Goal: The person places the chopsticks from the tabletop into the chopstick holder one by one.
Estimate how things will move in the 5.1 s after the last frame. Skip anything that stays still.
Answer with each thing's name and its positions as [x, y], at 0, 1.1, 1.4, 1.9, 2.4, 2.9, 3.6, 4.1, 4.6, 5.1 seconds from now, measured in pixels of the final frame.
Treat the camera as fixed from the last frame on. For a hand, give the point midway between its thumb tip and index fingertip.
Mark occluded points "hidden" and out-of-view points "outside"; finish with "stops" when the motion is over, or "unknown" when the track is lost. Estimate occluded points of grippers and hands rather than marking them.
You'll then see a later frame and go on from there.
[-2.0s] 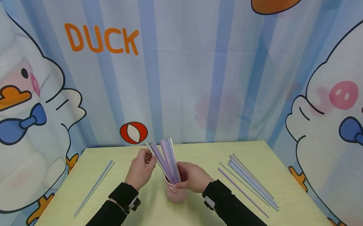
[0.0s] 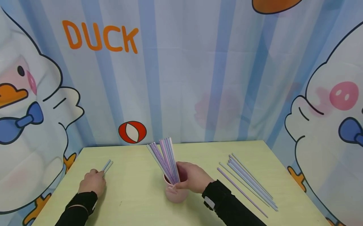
pale green chopstick: [105, 171] [114, 180] [116, 183] [117, 171] [126, 160] [137, 147] [151, 153] [157, 162] [160, 167] [161, 169]
left hand: [109, 171] [116, 173] [120, 171] [125, 159] [127, 144] [135, 135] [146, 139] [152, 149] [156, 156] [156, 158]

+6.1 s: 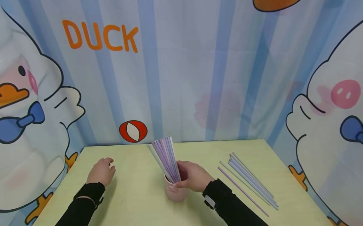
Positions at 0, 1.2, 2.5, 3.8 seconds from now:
light blue chopstick: hidden [107, 170] [118, 163] [150, 156]
left hand: [118, 161] [109, 173] [119, 145] [145, 140]

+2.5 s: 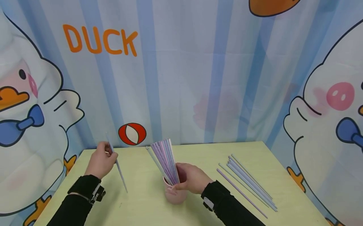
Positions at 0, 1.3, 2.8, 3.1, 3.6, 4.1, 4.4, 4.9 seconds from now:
light blue chopstick: [117, 165] [149, 157] [165, 165] stops
purple chopstick: [242, 193] [242, 193] [242, 193] [242, 193] [242, 193] [242, 193] [222, 175] [223, 175]
left hand: [118, 147] [144, 143] [172, 171] [177, 169] stops
right hand: [172, 173] [172, 173] [174, 170] [175, 169] [186, 168] [215, 167] [219, 173] [220, 172]

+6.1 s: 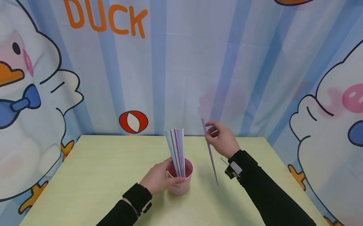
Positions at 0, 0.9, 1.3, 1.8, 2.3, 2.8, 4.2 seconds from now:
purple chopstick: [210, 152] [195, 134] [190, 147] [187, 158] stops
pale green chopstick: [247, 181] [247, 181] [247, 181] [247, 181] [247, 181] hidden [228, 167]
right hand: [203, 130] [195, 115] [189, 127] [186, 138] [186, 140] [206, 147] [226, 165]

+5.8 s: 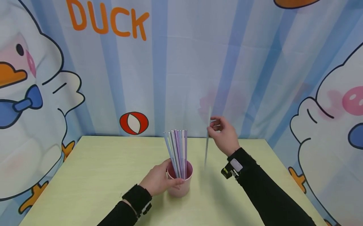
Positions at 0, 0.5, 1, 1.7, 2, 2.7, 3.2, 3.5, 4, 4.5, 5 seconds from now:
pale green chopstick: [208, 137] [199, 132] [193, 140] [190, 148] [189, 155] [187, 159] stops
light blue chopstick: [253, 184] [253, 184] [253, 184] [253, 184] [253, 184] [253, 184] [245, 177] [241, 173] [235, 167] [235, 167] [232, 171]
right hand: [207, 123] [200, 118] [194, 124] [190, 132] [189, 137] [187, 145] [208, 151] [227, 161] [233, 169] [233, 169] [230, 170]

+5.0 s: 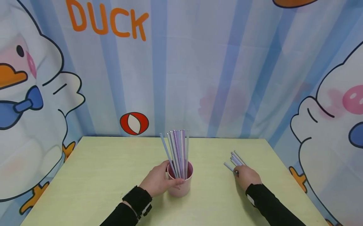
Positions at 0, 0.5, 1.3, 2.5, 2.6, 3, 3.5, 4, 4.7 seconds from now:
light blue chopstick: [233, 171] [230, 170] [221, 156] [195, 135] [195, 137] [191, 147] [189, 155] [189, 159] [189, 159]
right hand: [230, 170] [226, 165] [212, 136] [196, 120] [195, 121] [192, 130] [189, 138] [190, 142] [218, 153]

